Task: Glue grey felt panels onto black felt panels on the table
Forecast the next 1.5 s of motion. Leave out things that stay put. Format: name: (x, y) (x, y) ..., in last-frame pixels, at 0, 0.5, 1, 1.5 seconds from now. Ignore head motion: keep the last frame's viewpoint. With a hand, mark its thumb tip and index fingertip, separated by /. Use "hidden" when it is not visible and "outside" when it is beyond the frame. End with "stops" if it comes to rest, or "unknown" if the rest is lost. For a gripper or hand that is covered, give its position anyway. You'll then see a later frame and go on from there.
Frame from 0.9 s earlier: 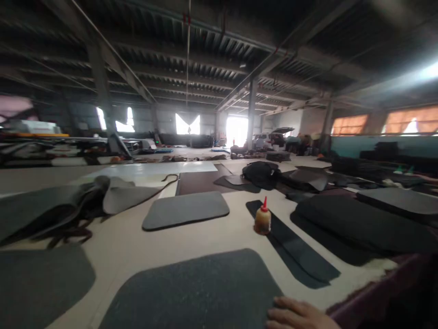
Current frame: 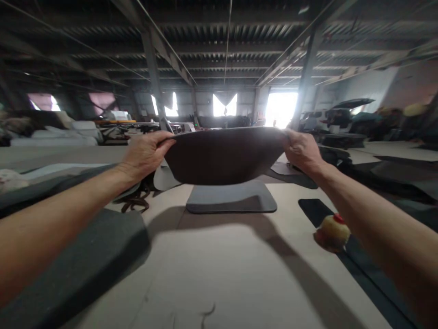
grey felt panel: (226, 154) (227, 193) (227, 196) (222, 196)
left hand: (174, 142)/(175, 141) (194, 205)/(199, 202) (193, 208)/(199, 204) (190, 213)/(196, 203)
right hand: (277, 137)/(275, 138) (270, 204)/(260, 198) (271, 211)/(263, 201) (270, 210)/(263, 198)

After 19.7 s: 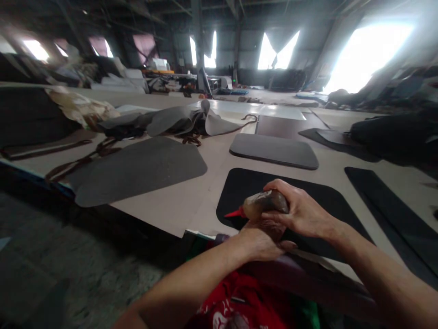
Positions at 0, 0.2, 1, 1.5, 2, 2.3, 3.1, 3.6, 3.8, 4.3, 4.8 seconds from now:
glue bottle with red nozzle: (260, 206) (261, 205) (255, 204) (250, 186) (249, 167) (250, 159) (256, 168) (250, 162) (251, 162) (250, 162) (250, 169)
right hand: (264, 214)/(266, 197) (263, 212)/(265, 196) (259, 208)/(258, 197) (253, 189)/(254, 180) (253, 169)/(254, 160) (251, 162)/(253, 153) (258, 172)/(260, 161) (252, 167)/(254, 157) (253, 167)/(255, 157) (252, 166)/(253, 156) (254, 172)/(254, 163)

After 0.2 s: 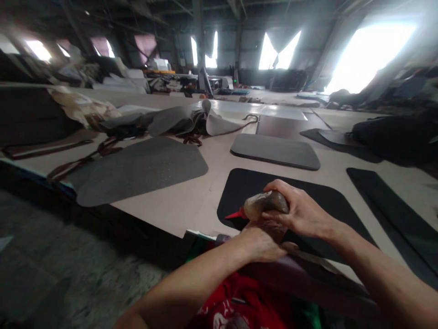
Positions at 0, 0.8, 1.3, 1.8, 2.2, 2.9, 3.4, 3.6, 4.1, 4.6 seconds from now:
glue bottle with red nozzle: (261, 206) (255, 205) (251, 186) (250, 167) (250, 160) (256, 168) (251, 163) (251, 162) (250, 163) (251, 169)
left hand: (299, 248)/(294, 219) (299, 246)/(289, 228) stops
right hand: (263, 213)/(265, 197) (260, 209)/(259, 197) (253, 189)/(254, 180) (253, 169)/(254, 161) (252, 162)/(254, 154) (259, 173)/(260, 161) (253, 167)/(254, 157) (254, 167)/(256, 157) (253, 166)/(254, 157) (254, 172)/(255, 163)

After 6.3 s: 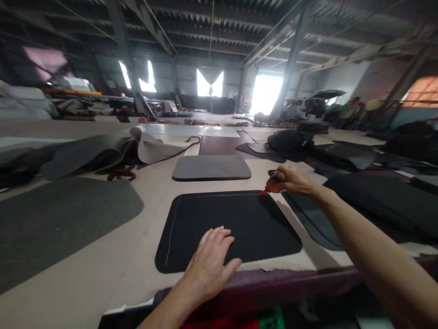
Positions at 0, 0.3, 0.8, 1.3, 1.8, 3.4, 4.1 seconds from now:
glue bottle with red nozzle: (276, 183) (288, 187) (321, 223) (290, 193) (320, 221) (290, 234) (202, 233)
left hand: (235, 262)/(234, 241) (236, 259)/(235, 240) (236, 258)/(234, 240) (237, 257)/(235, 239) (237, 257)/(234, 239) (161, 252)/(163, 247) (159, 252)/(163, 251)
right hand: (278, 184)/(279, 178) (291, 190)/(291, 182) (327, 228)/(324, 214) (295, 197)/(295, 187) (325, 228)/(325, 214) (295, 240)/(287, 222) (209, 239)/(205, 223)

